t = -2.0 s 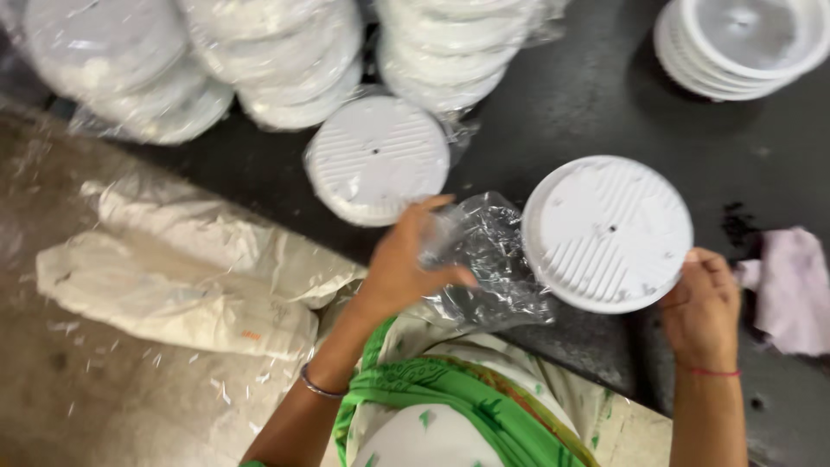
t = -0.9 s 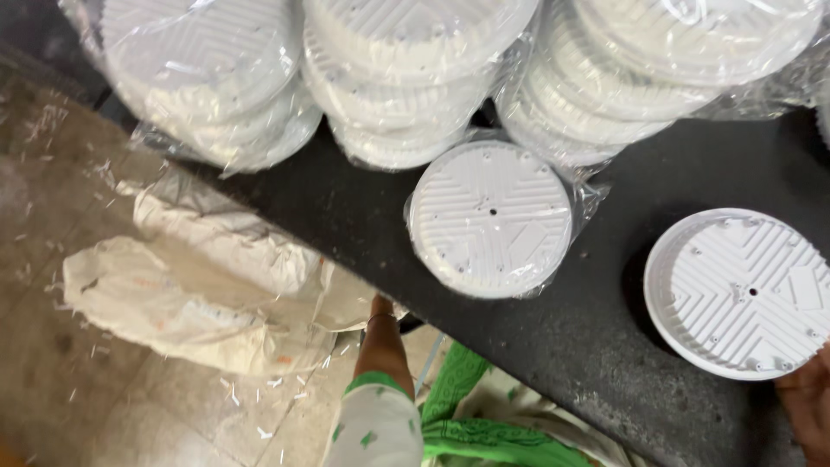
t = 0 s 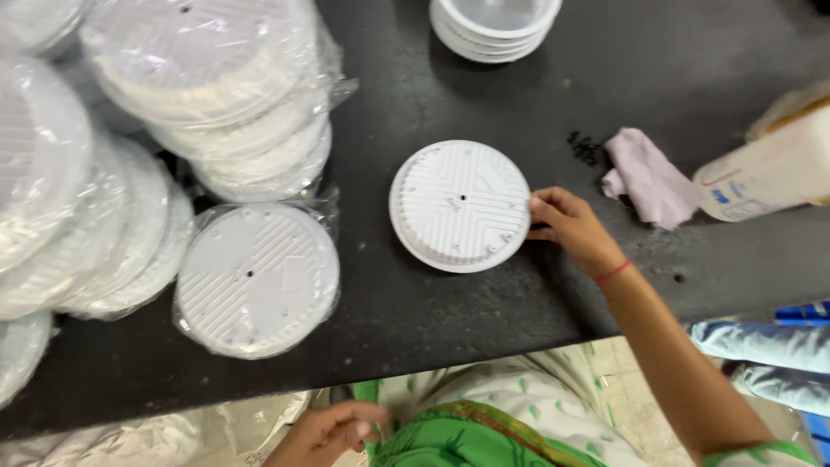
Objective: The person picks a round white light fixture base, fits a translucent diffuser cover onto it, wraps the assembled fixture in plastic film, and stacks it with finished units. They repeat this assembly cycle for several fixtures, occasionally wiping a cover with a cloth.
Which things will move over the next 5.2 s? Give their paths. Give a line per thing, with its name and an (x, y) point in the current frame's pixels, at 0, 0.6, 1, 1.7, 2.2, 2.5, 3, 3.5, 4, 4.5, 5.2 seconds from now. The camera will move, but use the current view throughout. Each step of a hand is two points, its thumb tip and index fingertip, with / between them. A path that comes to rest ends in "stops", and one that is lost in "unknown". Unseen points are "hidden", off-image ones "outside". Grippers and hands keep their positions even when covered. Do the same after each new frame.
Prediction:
round white light fixture base: (460, 204) (465, 206) (488, 229) (478, 243) stops
pale pink cloth: (648, 179) (648, 179) (648, 179) (655, 168) (667, 154) stops
small black grommet: hidden hidden hidden hidden hidden (581, 135) (487, 234) stops
left hand: (362, 425)/(379, 417) (424, 134)/(418, 137) (423, 271)/(427, 280) (388, 252)/(389, 250) (379, 267)/(372, 257) (394, 242)/(384, 231) (411, 229)/(407, 224) stops
right hand: (534, 202)/(526, 203) (522, 254)/(502, 248) (509, 141)/(489, 146) (604, 172)/(601, 163) (578, 144)/(578, 135) (584, 134)/(585, 126) (495, 228)/(484, 225) (495, 228)/(485, 223) (489, 224)/(483, 222) (497, 231)/(486, 224) (495, 239)/(487, 229)

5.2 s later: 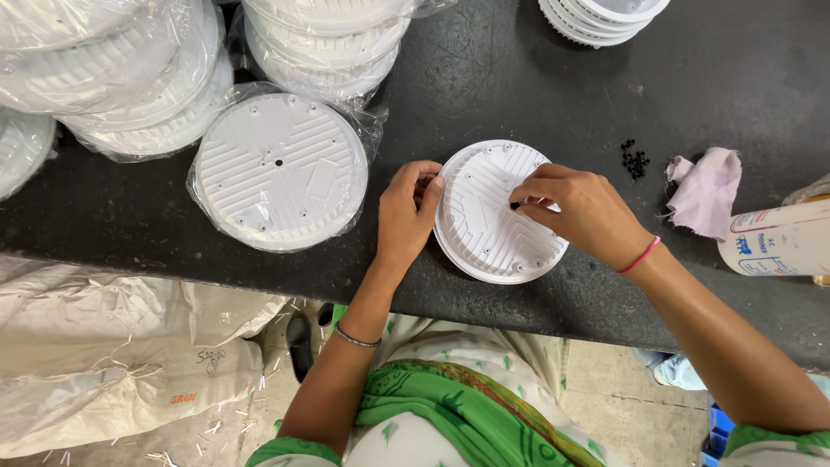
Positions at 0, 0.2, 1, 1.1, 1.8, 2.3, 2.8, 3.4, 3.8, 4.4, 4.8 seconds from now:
round white light fixture base: (503, 210) (505, 210) (507, 210) (508, 211) (566, 221) (567, 164) (523, 177) (490, 141) (501, 127) outside outside
small black grommet: (514, 205) (514, 205) hidden hidden (566, 218) (548, 165) (507, 177) (477, 144) (487, 131) outside outside
left hand: (442, 179)/(438, 169) (438, 178)/(434, 167) (437, 178)/(433, 167) (439, 182)/(433, 169) (533, 243)/(487, 196) (428, 136)/(455, 102) (389, 153)/(420, 119) (390, 141)/(403, 110) (399, 135)/(404, 97) (423, 199)/(413, 167) (410, 200)/(407, 173)
right hand: (521, 212)/(516, 200) (522, 206)/(518, 170) (508, 213)/(487, 137) (512, 213)/(491, 129) (645, 212)/(593, 211) (729, 153)/(641, 95) (671, 155)/(584, 109) (584, 171)/(570, 157) (546, 167)/(540, 173) outside (637, 47)/(645, 45)

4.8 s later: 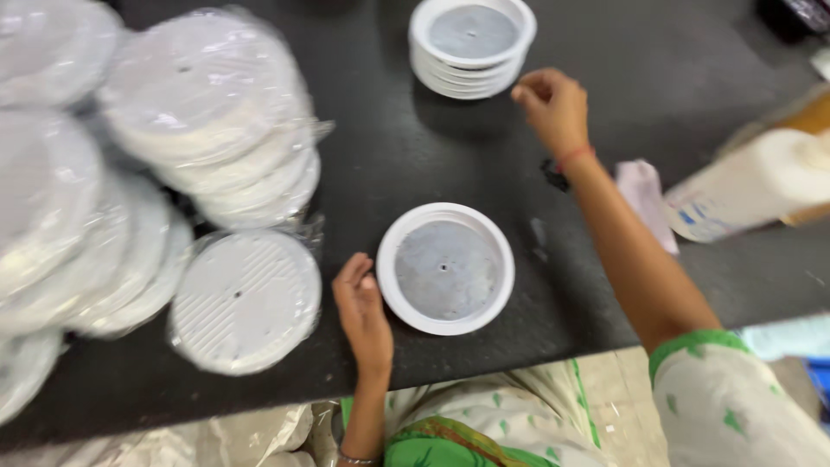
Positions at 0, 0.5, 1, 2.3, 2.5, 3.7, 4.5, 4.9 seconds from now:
pale pink cloth: (646, 201) (636, 198) (627, 219) stops
white plastic bottle: (750, 184) (750, 184) (760, 174) (667, 206) (675, 198) (668, 206) stops
small black grommet: hidden hidden hidden hidden hidden (568, 181) (436, 256) (437, 255)
left hand: (367, 281)/(360, 258) (399, 309)/(394, 287) (381, 310)/(374, 291) (376, 311)/(380, 288) (381, 316)/(392, 293) (379, 270)/(385, 255) (388, 267)/(390, 252) (389, 267)/(389, 253)
right hand: (518, 87)/(524, 82) (621, 224)/(640, 202) (728, 180)/outside (654, 205)/(659, 195) (649, 205)/(654, 197) (571, 178)/(575, 170) (456, 257)/(447, 247) (455, 256)/(447, 244)

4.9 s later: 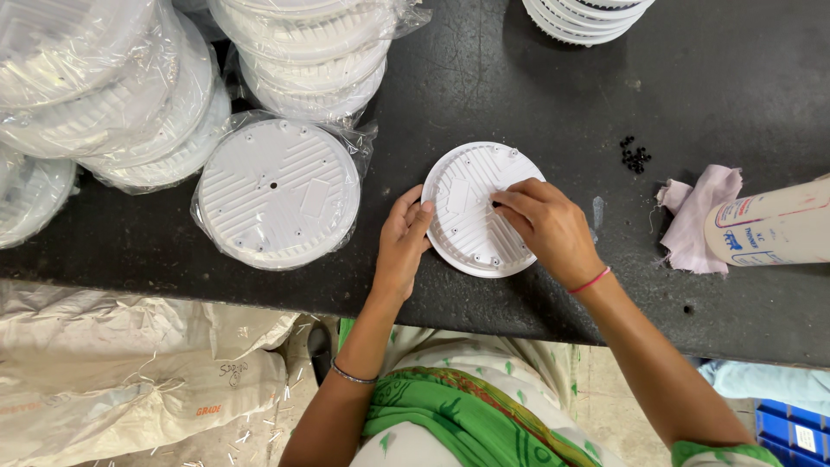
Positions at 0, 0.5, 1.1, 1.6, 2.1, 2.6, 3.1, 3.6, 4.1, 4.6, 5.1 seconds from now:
round white light fixture base: (486, 209) (488, 209) (486, 210) (518, 218) outside outside outside stops
pair of round white fixture bases: (278, 192) (278, 192) (278, 192) (278, 192) (278, 192) (278, 192) (278, 192) (312, 188) (400, 168) (393, 163) (388, 157)
clear plastic bag: (281, 188) (281, 188) (281, 188) (281, 188) (281, 188) (281, 188) (281, 188) (318, 185) (401, 155) (392, 155) (390, 148)
small black grommet: (495, 204) (496, 205) (505, 221) (514, 237) outside outside stops
left hand: (427, 204)/(427, 190) (423, 205)/(425, 189) (439, 214)/(427, 188) (455, 222)/(436, 171) (438, 262)/(427, 226) (443, 258)/(433, 228) (291, 229)/(230, 219) (296, 208)/(243, 177) (398, 178)/(395, 122) (370, 142)/(364, 137) (369, 222)/(372, 185)
right hand: (502, 212)/(496, 197) (496, 209)/(487, 125) (495, 213)/(474, 134) (585, 213)/(561, 201) outside (595, 2)/outside (461, 122)/(465, 101) (407, 203)/(399, 174) (415, 189)/(426, 115) (427, 138)/(426, 134) (401, 228)/(407, 171)

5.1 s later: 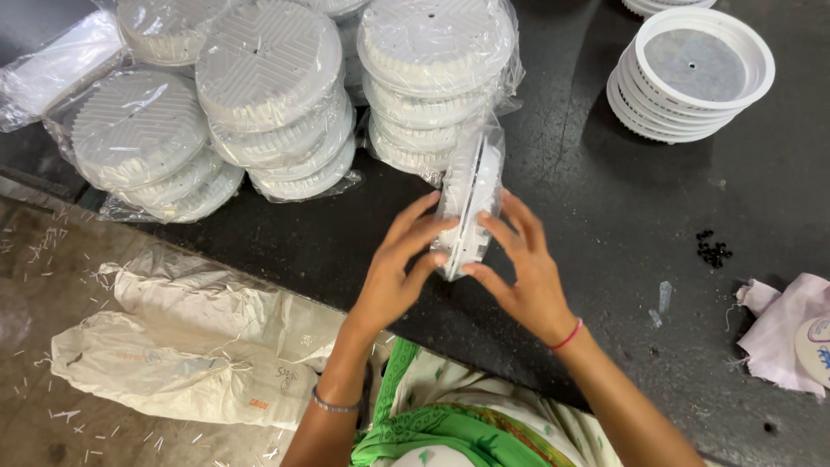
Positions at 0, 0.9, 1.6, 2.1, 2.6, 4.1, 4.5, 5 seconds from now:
pair of round white fixture bases: (469, 205) (471, 253) (470, 271) (490, 256) (491, 267) (563, 238) (587, 243) (581, 286)
clear plastic bag: (472, 198) (476, 249) (473, 263) (496, 254) (509, 273) (313, 247) hidden hidden
left hand: (443, 255)/(452, 224) (402, 201)/(401, 197) (439, 206)/(437, 213) (501, 215)/(495, 218) (568, 246)/(559, 245) (277, 283)/(277, 264) (309, 304)/(300, 288) (343, 292)/(341, 279)
right hand: (468, 266)/(484, 218) (549, 212)/(555, 210) (584, 215)/(577, 215) (493, 285)/(520, 226) (585, 303)/(579, 276) (628, 261)/(625, 260) (647, 265)/(634, 255) (653, 300)/(636, 293)

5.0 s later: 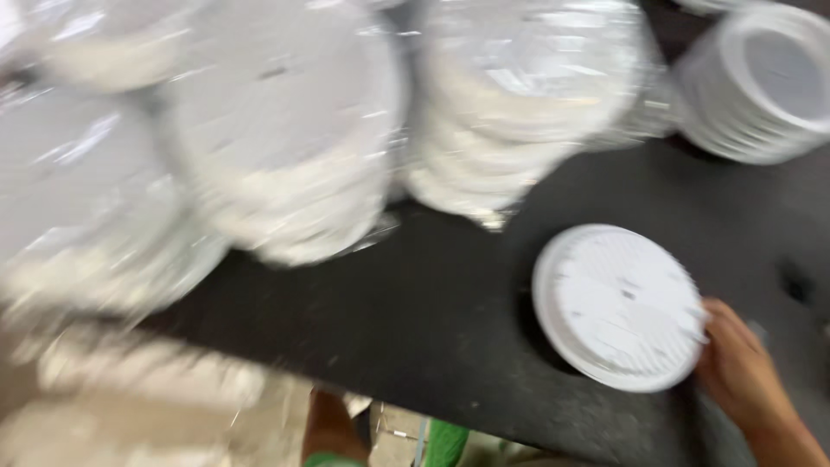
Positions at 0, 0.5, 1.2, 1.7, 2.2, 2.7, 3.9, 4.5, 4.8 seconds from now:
pair of round white fixture bases: (621, 306) (594, 303) (573, 293) (589, 318) (622, 316) (633, 318) (632, 296) stops
small black grommet: hidden hidden hidden hidden hidden (711, 301) (651, 294) (663, 299) (665, 302)
left hand: (348, 328)/(343, 312) (350, 348)/(342, 334) (379, 435)/(369, 433) (517, 305)/(518, 278) (575, 258)/(584, 247) (581, 256)/(588, 247) (566, 262)/(567, 255) stops
right hand: (710, 324)/(689, 317) (684, 314)/(672, 313) (649, 254)/(625, 255) (669, 345)/(657, 349) (787, 264)/(783, 255) (723, 306)/(722, 295) (657, 300)/(654, 288) (675, 303)/(671, 294) (679, 310)/(670, 297)

